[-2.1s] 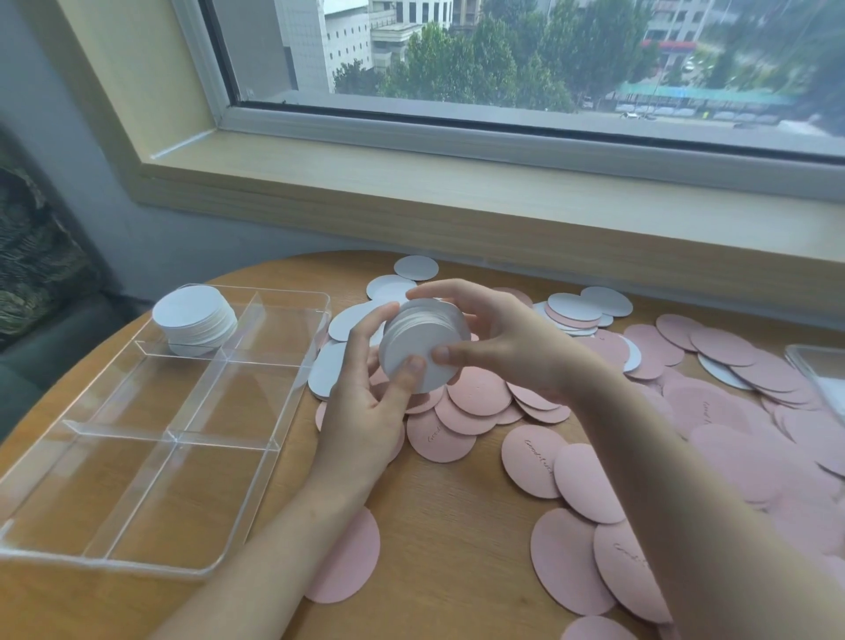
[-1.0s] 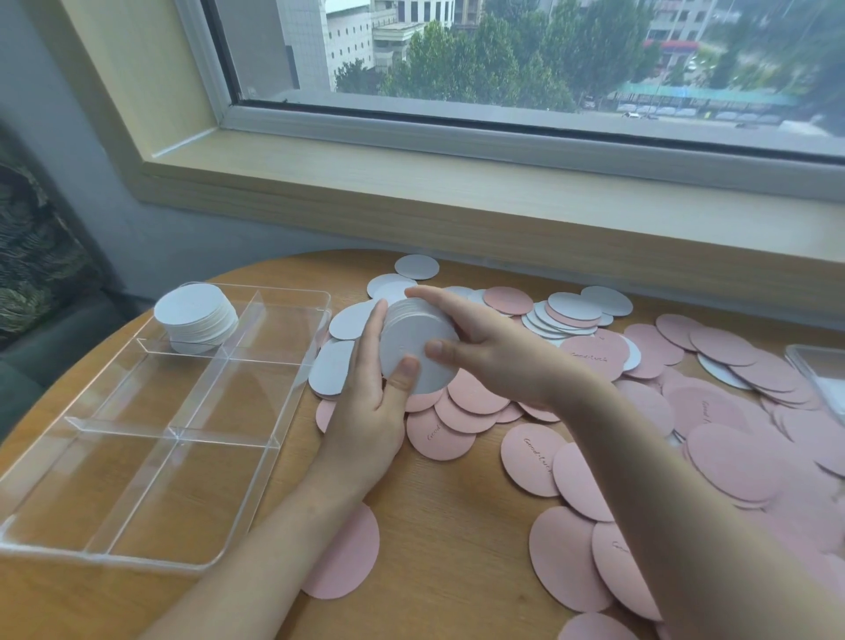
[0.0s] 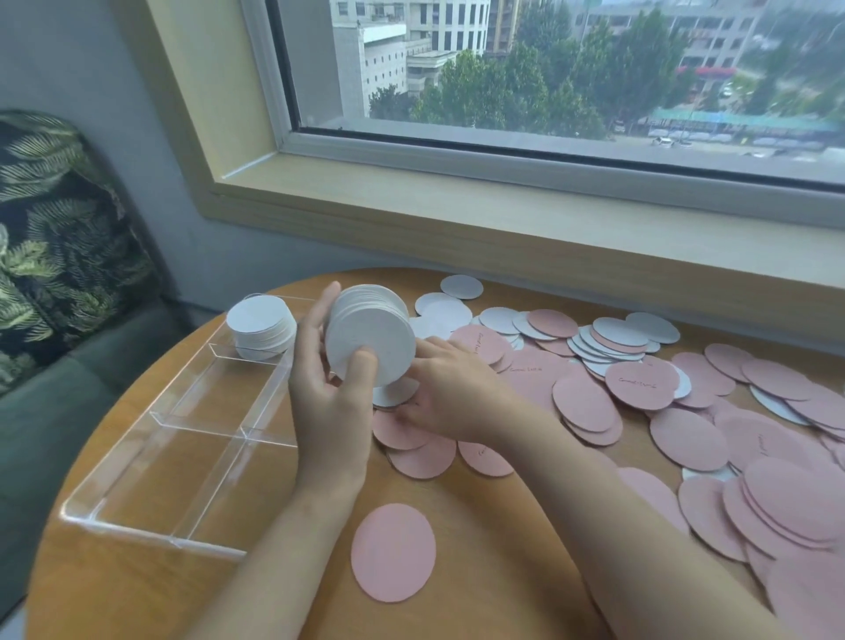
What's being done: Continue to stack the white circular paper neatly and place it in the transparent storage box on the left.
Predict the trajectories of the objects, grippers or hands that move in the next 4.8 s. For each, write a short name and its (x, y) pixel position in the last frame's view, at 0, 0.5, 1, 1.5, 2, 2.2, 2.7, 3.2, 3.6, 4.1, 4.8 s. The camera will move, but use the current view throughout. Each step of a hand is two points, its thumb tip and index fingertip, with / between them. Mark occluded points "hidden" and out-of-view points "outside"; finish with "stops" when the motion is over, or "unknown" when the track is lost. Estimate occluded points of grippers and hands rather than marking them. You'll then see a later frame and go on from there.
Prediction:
thick stack of white paper circles: (370, 337) (385, 341) (418, 352) (383, 352) (385, 353) (387, 353) (387, 353) (390, 354) (403, 358) (426, 356) (389, 344)
white paper circle: hidden hidden hidden (439, 369) (452, 376) (455, 377) (452, 387) (442, 380) (452, 335) hidden hidden
left hand: (361, 352)/(334, 283) (375, 356)/(353, 287) (408, 362)/(390, 303) (374, 364)/(355, 311) (379, 364)/(357, 311) (380, 363)/(357, 310) (381, 363)/(359, 310) (382, 363)/(361, 311) (399, 366)/(374, 317) (420, 368)/(401, 321) (384, 355)/(352, 312)
right hand: (402, 401)/(378, 373) (450, 332)/(439, 340) (459, 313)/(440, 312) (423, 383)/(425, 347) (442, 393)/(442, 365) (438, 395)/(443, 374) (426, 418)/(435, 383) (429, 388)/(434, 374) (471, 314)/(465, 319) (464, 324)/(441, 325) (434, 417)/(427, 390)

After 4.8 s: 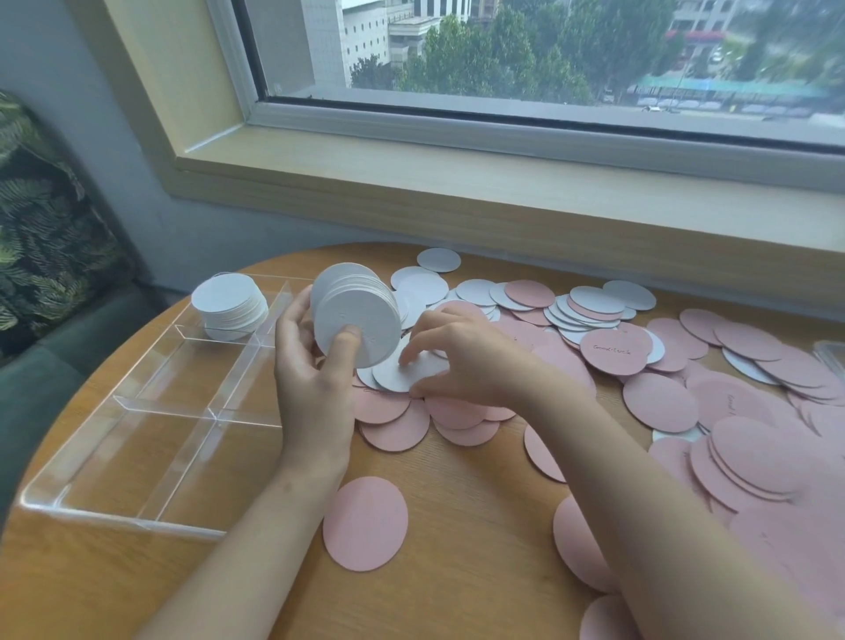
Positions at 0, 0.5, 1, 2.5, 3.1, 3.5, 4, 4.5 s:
thick stack of white paper circles: (355, 317) (363, 320) (402, 325) (345, 310) (391, 320) (362, 314) (349, 309) (351, 310)
white paper circle: (407, 367) (424, 314) hidden hidden hidden hidden hidden hidden
white paper circle: hidden (377, 398) (377, 398) (396, 355) hidden hidden hidden hidden
white paper circle: hidden (425, 360) (425, 360) (425, 360) (425, 360) (425, 360) (421, 355) (438, 344)
left hand: (350, 327)/(316, 285) (355, 332)/(327, 289) (392, 339)/(369, 297) (336, 322)/(297, 278) (379, 328)/(357, 285) (357, 322)/(313, 284) (343, 319)/(294, 287) (346, 319)/(297, 287)
right hand: (407, 390)/(401, 364) (446, 290)/(438, 301) (435, 283)/(413, 284) (422, 336)/(418, 352) (434, 292)/(412, 284) (417, 358)/(411, 339) (406, 373)/(413, 352) (427, 337)/(436, 348)

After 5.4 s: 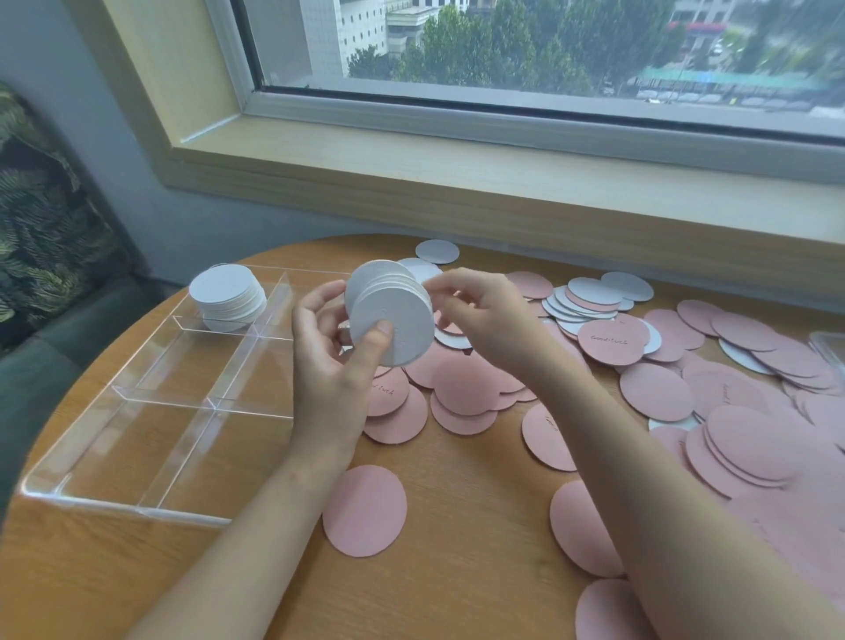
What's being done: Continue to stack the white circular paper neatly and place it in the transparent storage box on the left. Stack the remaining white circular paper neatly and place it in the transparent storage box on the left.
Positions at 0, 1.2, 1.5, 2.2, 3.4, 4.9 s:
thick stack of white paper circles: (389, 314) (394, 316) (419, 326) (479, 375) (492, 425) (308, 292)
white paper circle: (453, 337) (449, 312) (448, 288) hidden hidden hidden
left hand: (383, 321)/(346, 284) (385, 325)/(351, 287) (408, 335)/(375, 287) (467, 389)/(446, 326) (480, 449)/(474, 372) (300, 282)/(295, 268)
right hand: (445, 298)/(420, 300) (474, 302)/(473, 307) (477, 270)/(460, 274) (484, 401)/(494, 313) (486, 452)/(490, 354) (309, 314)/(318, 270)

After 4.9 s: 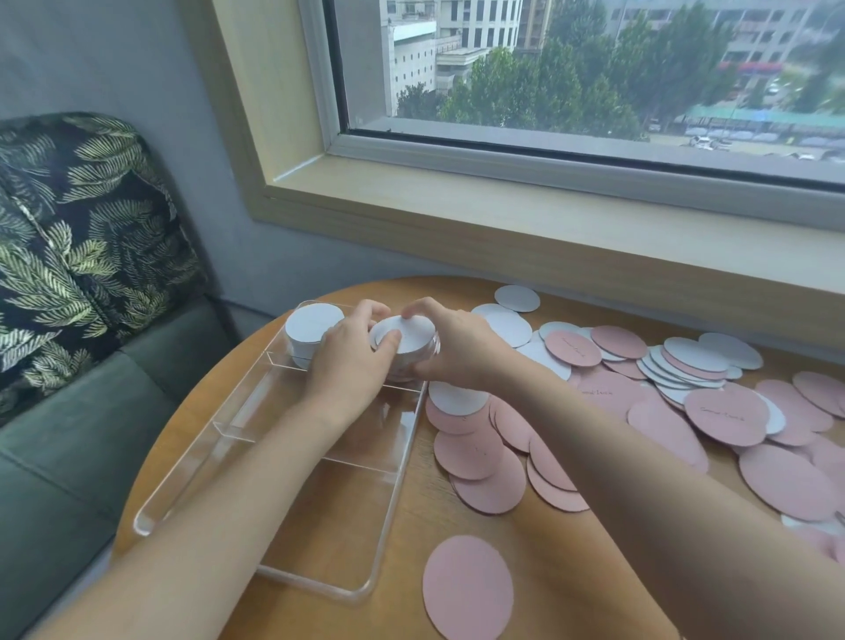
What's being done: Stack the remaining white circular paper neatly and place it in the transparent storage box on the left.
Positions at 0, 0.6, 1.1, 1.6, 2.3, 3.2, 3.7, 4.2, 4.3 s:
thin stack of white paper circles: (458, 396) (458, 396) (458, 396) (458, 391) (466, 378) (443, 350) (457, 354) (443, 345) (440, 344)
white paper circle: hidden hidden hidden hidden hidden (468, 362) (473, 341) hidden hidden
left hand: (394, 329)/(388, 314) (401, 345)/(389, 329) (404, 345)/(390, 328) (456, 389)/(455, 355) (447, 380)/(461, 355) (428, 357)/(432, 354) (443, 361)/(432, 335) (429, 349)/(417, 330) (427, 348)/(414, 328)
right hand: (400, 362)/(408, 317) (412, 358)/(413, 328) (425, 352)/(425, 325) (454, 414)/(453, 385) (502, 343)/(500, 360) (475, 380)/(474, 379) (494, 334)/(478, 337) (490, 379)/(478, 346) (481, 381)/(464, 352)

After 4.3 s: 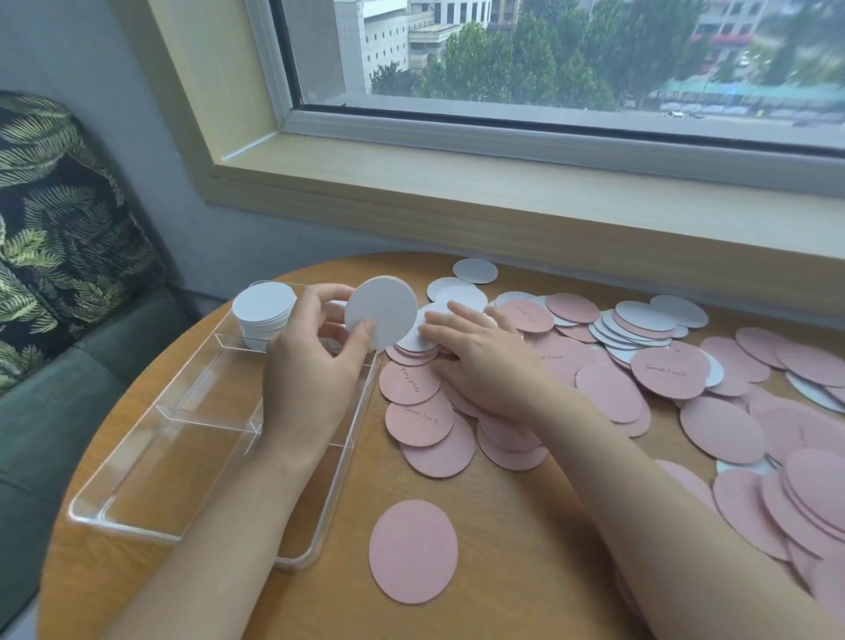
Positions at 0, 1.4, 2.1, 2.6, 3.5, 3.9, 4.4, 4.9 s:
white paper circle: hidden (438, 322) (447, 311) (412, 320) hidden hidden hidden hidden
white paper circle: hidden hidden hidden hidden (458, 300) (409, 308) hidden hidden
right hand: (434, 352)/(418, 324) (452, 340)/(445, 312) (466, 293)/(458, 302) (451, 294)/(429, 296) (476, 269)/(467, 283) (425, 288)/(403, 297) (473, 345)/(484, 322) (477, 353)/(479, 330)

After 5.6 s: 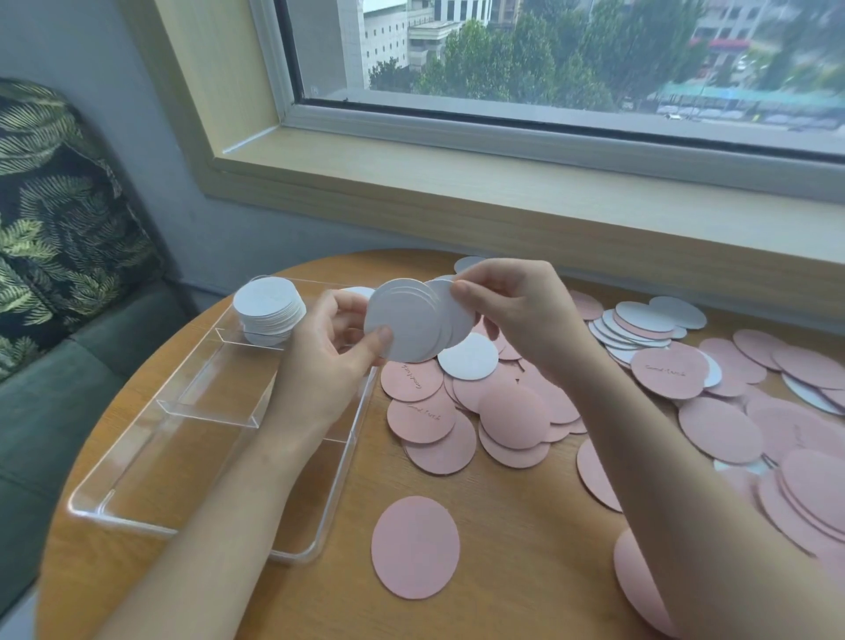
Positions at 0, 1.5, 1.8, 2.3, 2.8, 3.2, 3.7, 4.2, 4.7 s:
thin stack of white paper circles: (405, 321) (407, 326) (407, 328) (387, 316) (392, 319) stops
white paper circle: (467, 356) (451, 312) hidden hidden hidden hidden hidden hidden hidden
white paper circle: hidden hidden hidden hidden hidden hidden (456, 295) (457, 294) (476, 284)
left hand: (386, 328)/(375, 311) (387, 335)/(384, 312) (386, 333)/(377, 308) (371, 322)/(360, 297) (374, 323)/(365, 298) (380, 324)/(373, 294) (378, 325)/(367, 305) stops
right hand: (459, 289)/(453, 296) (462, 302)/(464, 289) (455, 300)/(446, 294) (447, 304)/(461, 288) (483, 279)/(486, 296) (471, 270)/(458, 280) (454, 297)/(448, 287) (455, 301)/(476, 314) (514, 278)/(504, 277)

